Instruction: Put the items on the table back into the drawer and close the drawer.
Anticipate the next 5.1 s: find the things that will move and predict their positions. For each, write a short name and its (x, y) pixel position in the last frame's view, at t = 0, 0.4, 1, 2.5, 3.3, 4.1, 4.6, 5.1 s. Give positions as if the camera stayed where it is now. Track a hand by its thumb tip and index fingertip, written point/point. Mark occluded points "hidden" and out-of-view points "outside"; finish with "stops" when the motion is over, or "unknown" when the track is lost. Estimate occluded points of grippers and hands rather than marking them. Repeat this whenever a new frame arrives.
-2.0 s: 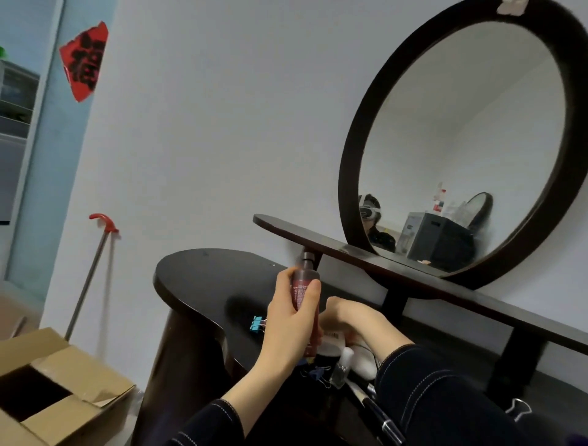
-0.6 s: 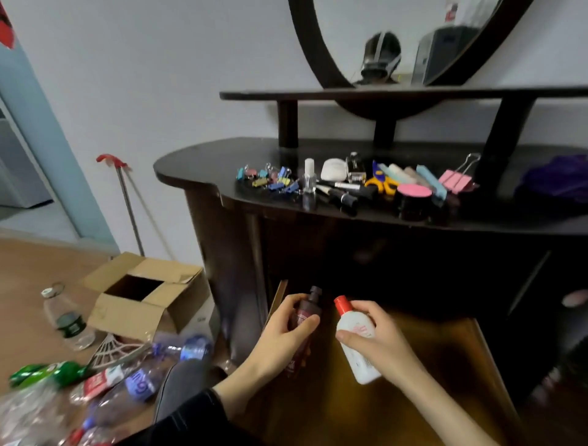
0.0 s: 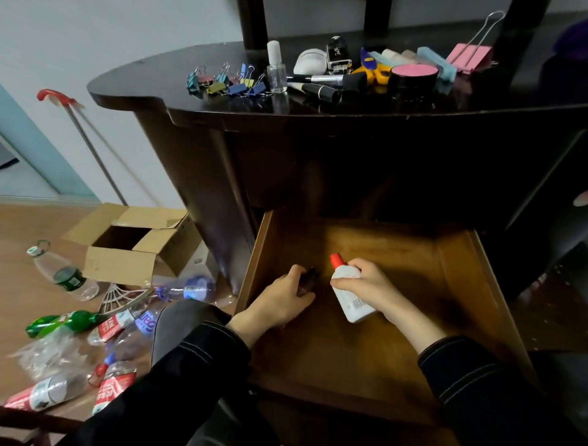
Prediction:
dark red spray bottle: (301, 287) (287, 320) (275, 343) (269, 359) (269, 358) hidden hidden hidden
white bottle with red cap: (350, 290) (354, 291) (337, 322) (293, 351) (294, 351) hidden hidden hidden
left hand: (314, 292)/(306, 268) (308, 310)/(308, 273) (294, 308)/(290, 291) (285, 301)/(287, 293) (292, 294)/(293, 290) (283, 124)/(289, 111) (294, 64)/(292, 51) (301, 67)/(290, 50)
right hand: (330, 283)/(340, 274) (341, 284)/(348, 274) (330, 311)/(333, 291) (300, 353)/(309, 331) (319, 318)/(323, 306) (372, 90)/(364, 101) (381, 80)/(366, 91) (414, 28)/(405, 39)

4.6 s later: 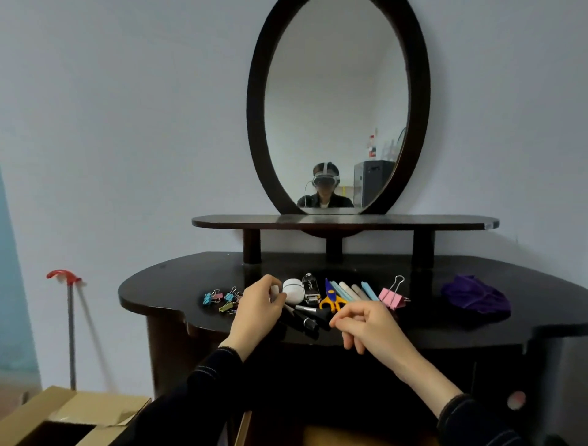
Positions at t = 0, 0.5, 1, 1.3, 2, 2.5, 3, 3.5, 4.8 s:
small white bottle with rounded cap: (293, 291) (293, 291) (293, 291) (293, 291) (293, 291) (293, 298) (298, 284) (332, 269) outside
light blue pen: (340, 291) (340, 291) (339, 288) (338, 278) (368, 284) (369, 260) (377, 263) (399, 252) outside
light blue pen: (369, 292) (369, 292) (369, 292) (369, 292) (381, 303) (368, 260) (387, 263) (406, 254) outside
left hand: (283, 296)/(282, 289) (288, 297)/(281, 287) (287, 297)/(281, 289) (287, 297)/(280, 288) (287, 289)/(281, 277) (303, 284)/(291, 278) (309, 275)/(299, 279) (323, 274)/(321, 259) outside
right hand: (339, 321)/(331, 330) (355, 282)/(351, 286) (344, 298)/(350, 291) (345, 280)/(354, 288) (376, 291)/(377, 286) (368, 269)/(378, 279) (377, 270)/(385, 284) (396, 263)/(397, 278) outside

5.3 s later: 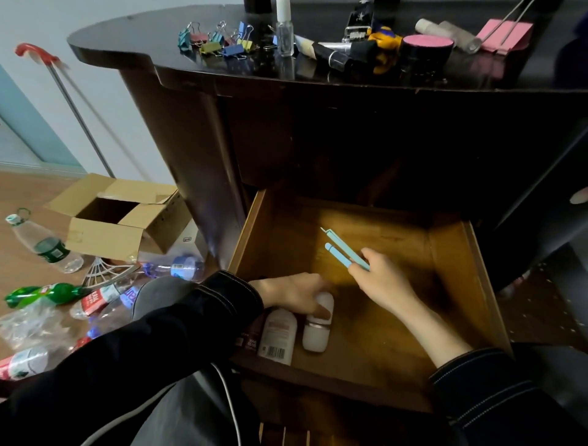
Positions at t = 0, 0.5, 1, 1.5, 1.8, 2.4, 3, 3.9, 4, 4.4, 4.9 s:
small white bottle with rounded cap: (318, 323) (308, 346) stops
light blue pen: (348, 250) (357, 250) (368, 262) (365, 264) (385, 279) (419, 334) (444, 362) stops
light blue pen: (343, 259) (350, 257) (358, 269) (347, 267) (347, 278) (356, 299) (356, 301) (377, 317) (380, 320) (426, 340) (440, 361)
left hand: (331, 314)/(335, 300) (322, 339)/(319, 319) (342, 269)/(333, 280) (349, 250)/(350, 255) (351, 261)/(350, 267) (366, 283)/(353, 292) (367, 286)/(354, 293) (380, 306)/(379, 305) (384, 308)/(383, 306) (363, 297)/(365, 303) (361, 298)/(364, 304)
right hand: (349, 260)/(358, 246) (357, 259)/(366, 247) (357, 261)/(351, 262) (358, 261)/(352, 268) (378, 277)/(379, 262) (407, 314)/(415, 312) (435, 305)/(424, 304) (378, 280)/(380, 276) (380, 282)/(379, 278) (414, 298)/(414, 297) (430, 305)/(421, 300)

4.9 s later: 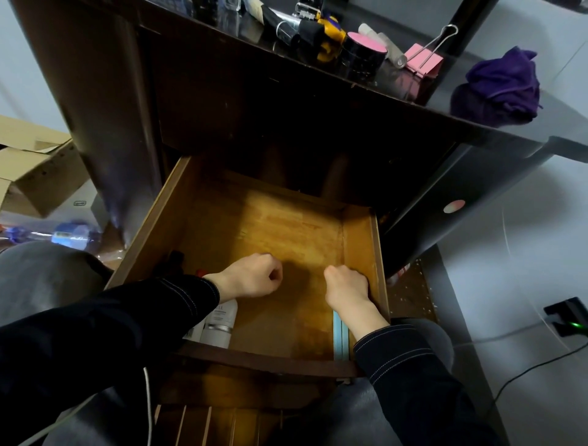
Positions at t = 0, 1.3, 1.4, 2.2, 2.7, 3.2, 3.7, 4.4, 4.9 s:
black and silver stapler: (308, 9) (308, 9) (308, 9) (317, 1) outside outside (458, 17) (449, 24) (457, 13)
blue scissors with orange handles: (332, 28) (332, 28) (332, 28) (332, 28) (332, 28) (332, 28) (332, 28) (349, 26) outside
left hand: (277, 278)/(279, 284) (281, 263)/(280, 267) (282, 259)/(282, 261) outside (322, 9)/outside outside (466, 42)/outside (355, 28)/(340, 13) outside
right hand: (336, 286)/(329, 281) (319, 276)/(321, 279) (321, 264)/(322, 268) (401, 38)/(397, 53) (420, 24)/(411, 36) (440, 11)/(426, 24) outside (463, 11)/(466, 15) (466, 15)/(474, 9)

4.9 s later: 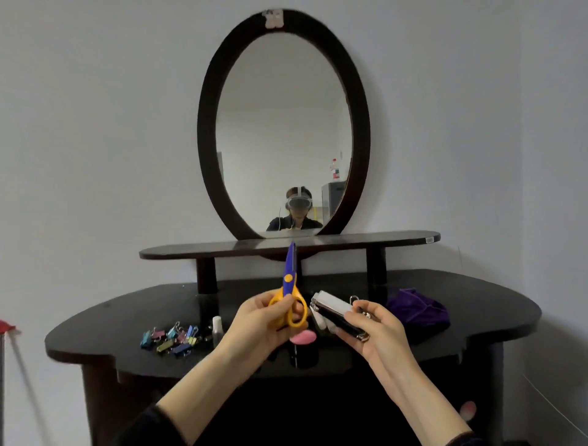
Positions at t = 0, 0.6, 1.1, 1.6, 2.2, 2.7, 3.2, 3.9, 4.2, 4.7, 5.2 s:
black and silver stapler: (339, 315) outside outside outside outside outside outside outside outside outside outside
blue scissors with orange handles: (289, 290) outside outside outside outside outside outside outside stops
left hand: (295, 301)/(302, 305) outside outside outside outside outside outside outside outside outside outside
right hand: (344, 315)/(349, 306) outside outside outside outside outside outside outside outside stops

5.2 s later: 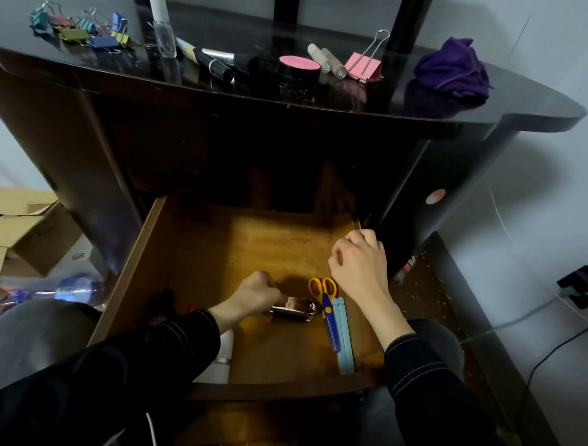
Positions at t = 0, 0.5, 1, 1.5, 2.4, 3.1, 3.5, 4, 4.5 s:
black and silver stapler: (292, 309) (299, 346) (320, 352) (320, 352) (314, 344) hidden hidden hidden hidden
pair of pale cosmetic tubes: (326, 61) (326, 61) (326, 61) (326, 61) (326, 61) (326, 61) (317, 44) (319, 19) (360, 15)
black and silver makeup brush: (226, 58) (226, 58) (226, 58) (226, 58) (226, 58) hidden hidden (256, 50) (263, 32)
left hand: (283, 298)/(276, 296) (307, 336)/(294, 319) (321, 341)/(310, 334) (322, 338)/(314, 323) (287, 183)/(288, 185) (276, 58)/(282, 46) (270, 61)/(274, 66) (260, 63)/(277, 57) (237, 51)/(249, 37)
right hand: (337, 253)/(339, 255) (338, 252)/(340, 253) (338, 253)/(341, 254) (338, 253)/(340, 255) (369, 116)/(360, 107) (358, 54)/(353, 47) (315, 53)/(323, 53) (324, 36)/(326, 45) (353, 36)/(342, 41)

